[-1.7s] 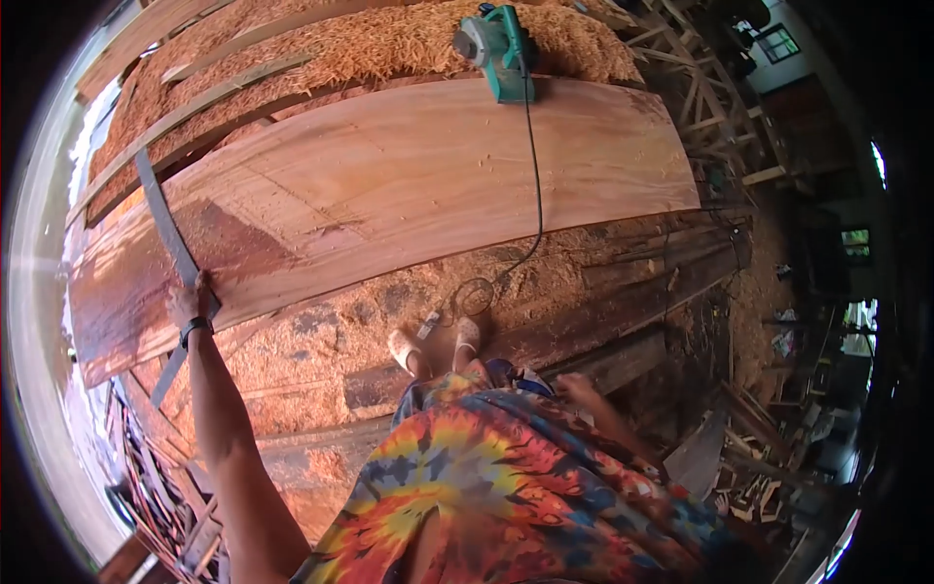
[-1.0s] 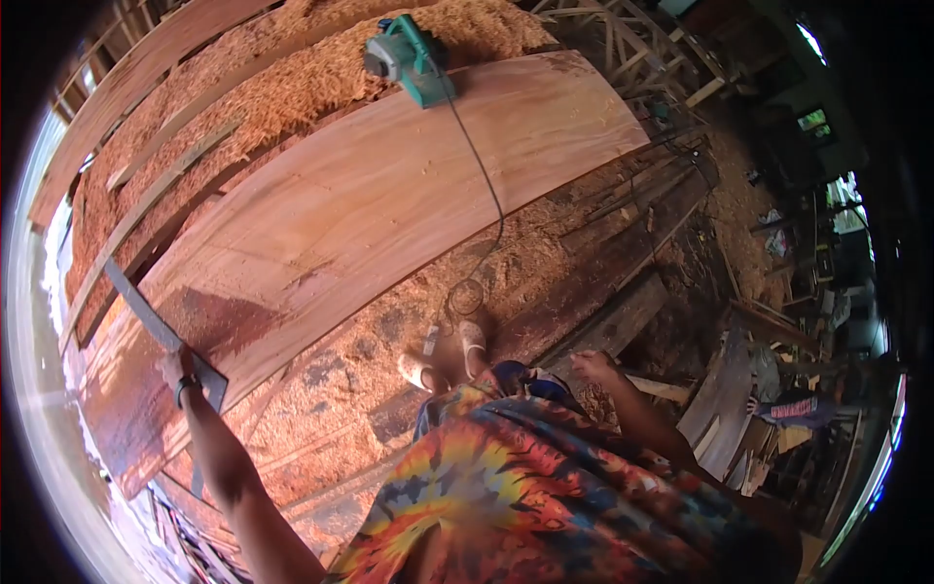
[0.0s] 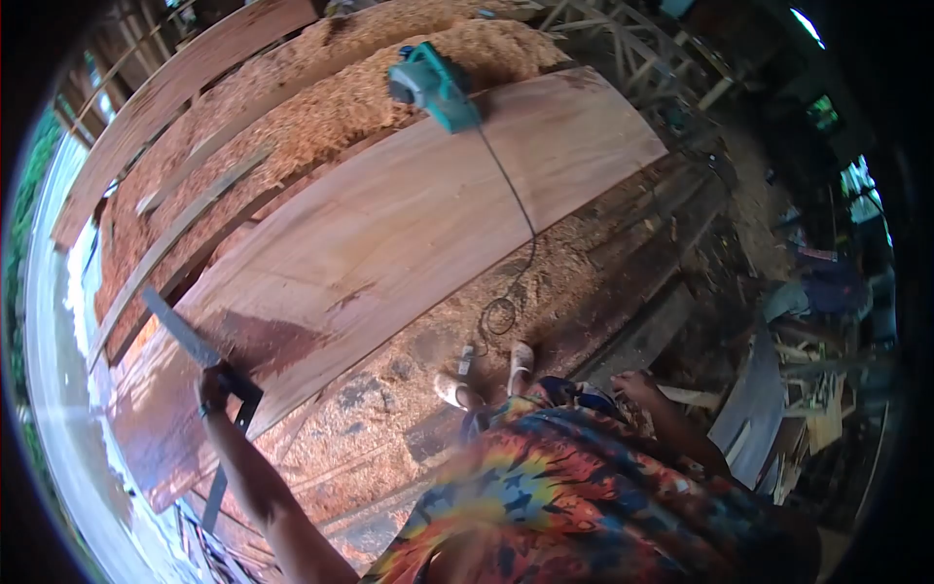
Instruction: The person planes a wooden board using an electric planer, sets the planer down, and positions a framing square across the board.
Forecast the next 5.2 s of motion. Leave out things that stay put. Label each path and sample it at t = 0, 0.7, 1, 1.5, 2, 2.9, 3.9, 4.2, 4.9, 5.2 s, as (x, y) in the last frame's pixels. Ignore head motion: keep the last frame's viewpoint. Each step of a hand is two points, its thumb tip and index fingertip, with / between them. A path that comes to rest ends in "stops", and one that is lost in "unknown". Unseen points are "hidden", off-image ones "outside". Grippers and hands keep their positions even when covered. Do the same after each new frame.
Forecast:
black metal framing square: (201, 353) (320, 295) (388, 256) (395, 249) (372, 264) (386, 253) (449, 227) (445, 231) (446, 225) (451, 219)
left hand: (224, 378)/(222, 365) (333, 309)/(325, 304) (401, 273)/(393, 274) (412, 267)/(397, 272) (386, 281)/(375, 287) (403, 267)/(392, 274) (463, 233)/(455, 249) (463, 248)/(453, 252) (466, 245)/(455, 248) (473, 238)/(463, 242)
right hand: (610, 378)/(611, 381) (623, 351)/(620, 352) (659, 331)/(655, 336) (662, 319)/(658, 326) (647, 283)/(644, 287) (801, 231)/(784, 249) (609, 135)/(603, 115) (607, 134)/(599, 114) stops

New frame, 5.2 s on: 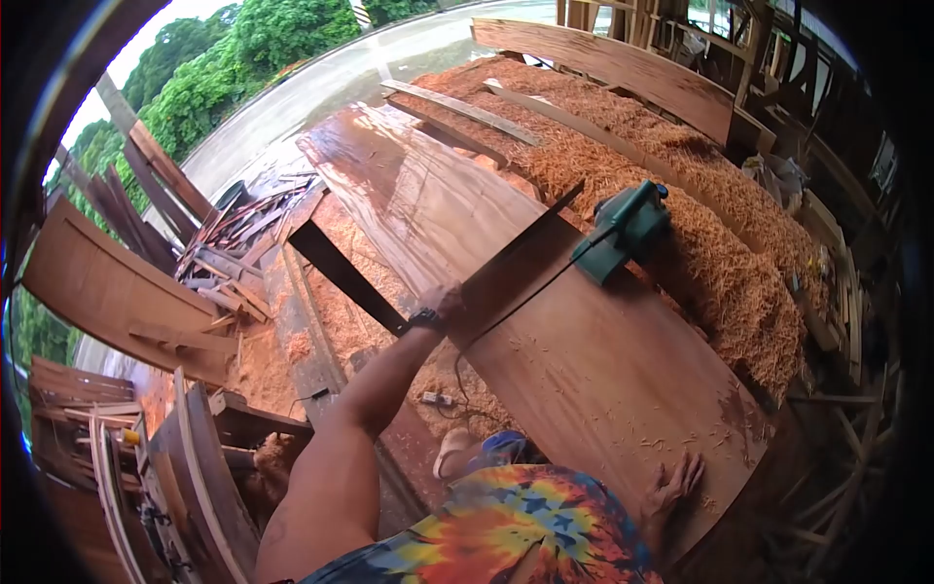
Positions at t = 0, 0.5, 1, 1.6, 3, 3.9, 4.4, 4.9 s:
right hand: (661, 464)/(688, 452) (673, 435)/(695, 425) unknown

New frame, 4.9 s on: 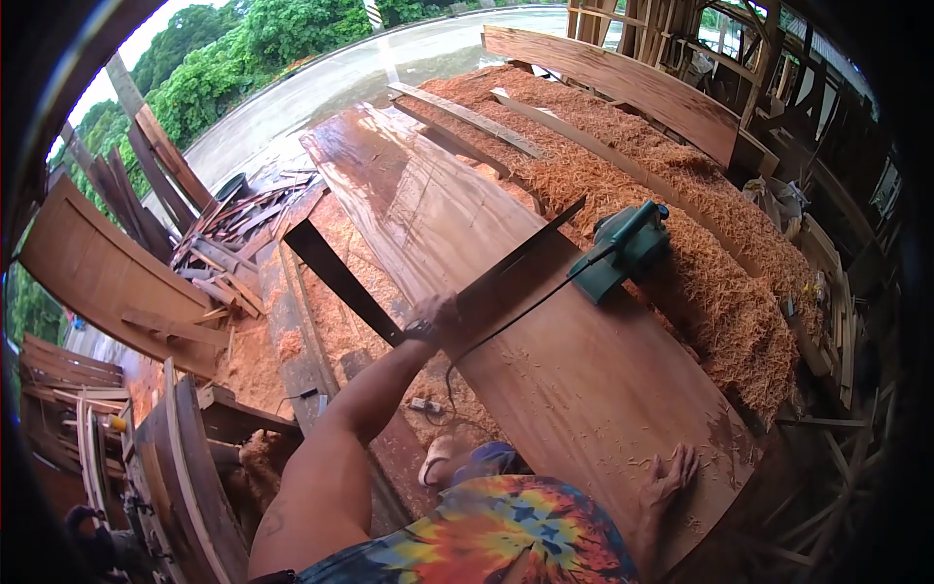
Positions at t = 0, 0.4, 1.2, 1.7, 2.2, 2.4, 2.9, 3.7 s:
black metal framing square: (467, 289) (468, 288) (470, 287) (468, 288) (469, 290) (470, 289) (468, 292) (533, 344)
green electric planer: (622, 250) (622, 250) (622, 250) (622, 250) (622, 250) (622, 250) (617, 253) (726, 561)
left hand: (450, 309)/(448, 306) (451, 309)/(449, 305) (452, 308)/(450, 305) (453, 309)/(449, 306) (453, 307)/(450, 305) (453, 306)/(451, 303) (450, 305)/(448, 303) (516, 361)/(510, 357)

